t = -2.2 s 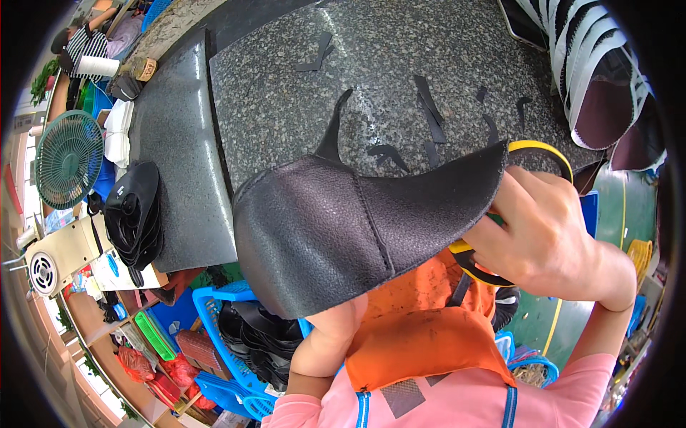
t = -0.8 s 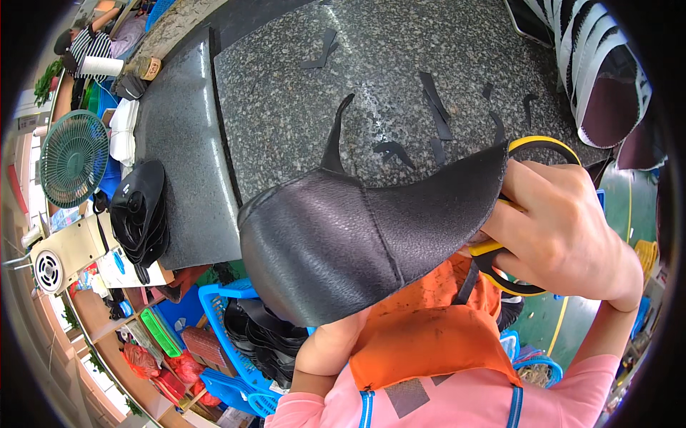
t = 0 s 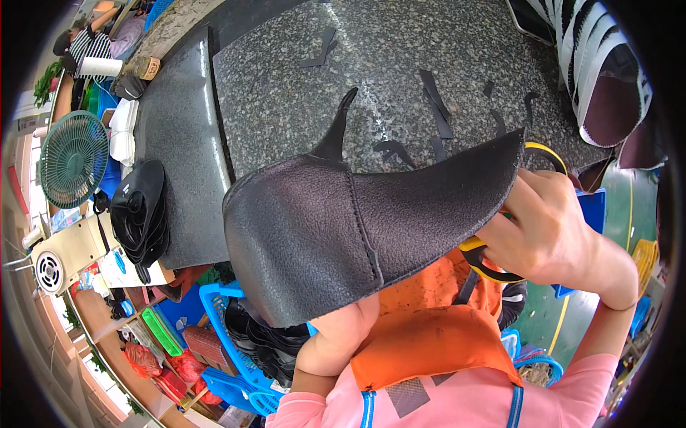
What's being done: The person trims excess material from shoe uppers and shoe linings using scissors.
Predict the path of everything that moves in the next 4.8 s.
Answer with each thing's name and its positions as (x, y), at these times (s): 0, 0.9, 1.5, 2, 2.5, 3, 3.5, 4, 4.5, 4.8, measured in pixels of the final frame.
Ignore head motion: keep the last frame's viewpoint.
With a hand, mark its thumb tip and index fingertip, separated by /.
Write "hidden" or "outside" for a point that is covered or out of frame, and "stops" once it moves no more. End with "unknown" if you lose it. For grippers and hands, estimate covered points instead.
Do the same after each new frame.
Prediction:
yellow-handled scissors: (502, 217) (517, 174) (513, 131) (508, 117) (509, 115) (511, 123) (504, 128) (506, 136) (531, 162) (477, 164)
black leather shoe upper: (348, 227) (303, 99) (142, 208) stops
stack of black shoe uppers: hidden (225, 327) (225, 327) (232, 322) (221, 335) (224, 329) (219, 339) (137, 286) (277, 85) (280, 81)
left hand: (299, 253)/(305, 214) (184, 119)/(176, 105) (124, 244)/(115, 244) (242, 324)/(232, 320) (229, 339)/(221, 341) (228, 341)/(223, 340) (220, 344)/(212, 342) (163, 202)/(157, 180) (229, 94)/(206, 73) (223, 98)/(209, 82)
right hand: (492, 234)/(475, 205) (497, 188)/(512, 141) (510, 145)/(503, 106) (508, 133)/(500, 95) (504, 131)/(496, 92) (507, 135)/(498, 97) (503, 140)/(492, 102) (490, 158)/(492, 111) (508, 183)/(518, 138) (457, 198)/(466, 140)

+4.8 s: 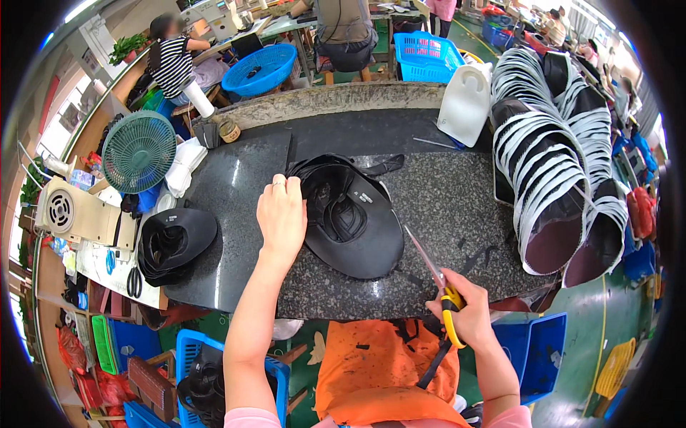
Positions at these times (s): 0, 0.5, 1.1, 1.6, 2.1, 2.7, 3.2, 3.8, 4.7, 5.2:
yellow-handled scissors: (444, 289) (412, 307) (408, 307) (388, 219) (379, 275) (449, 224) (433, 324) (438, 329) (451, 334) (453, 333)
stack of black shoe uppers: (343, 212) (333, 201) stops
black leather shoe upper: (352, 223) (351, 242) (349, 245) (366, 260) (382, 289) (404, 271) (409, 243) (402, 246) (389, 267) (396, 276)
left hand: (296, 201)/(295, 186) (297, 227)/(287, 223) (295, 220)/(296, 211) (325, 230)/(325, 219) (334, 238)/(347, 219) (351, 267)/(356, 226) (380, 288)/(358, 266) (395, 318)/(375, 285) (386, 314)/(394, 300) (393, 323)/(406, 317)
right hand: (427, 309)/(440, 274) (407, 327)/(414, 294) (398, 331)/(406, 296) (387, 239)/(393, 216) (392, 277)/(382, 252) (464, 249)/(459, 213) (420, 348)/(442, 316) (436, 354)/(447, 318) (458, 351)/(459, 316) (462, 349)/(459, 312)

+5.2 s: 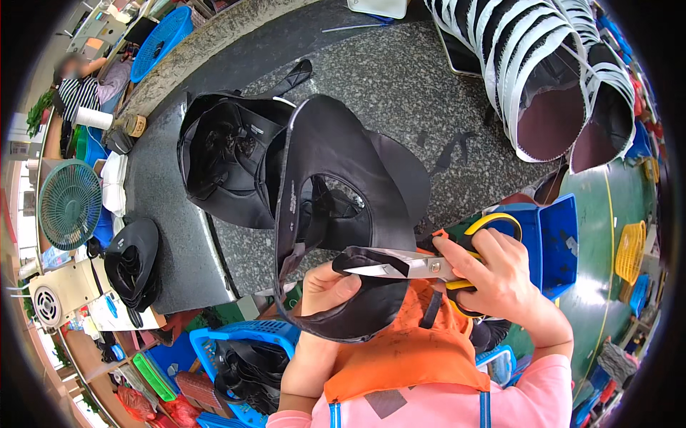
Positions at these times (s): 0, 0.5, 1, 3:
yellow-handled scissors: (442, 267) (443, 269) (458, 273) (455, 237)
black leather shoe upper: (341, 214) (337, 221) (366, 236) (366, 218)
left hand: (354, 279)/(372, 262) (352, 284)/(367, 265) (355, 299)/(369, 279) (336, 262)/(325, 229)
right hand: (460, 282)/(441, 242) (461, 281)/(445, 243) (482, 282)/(458, 244) (465, 266)/(452, 212)

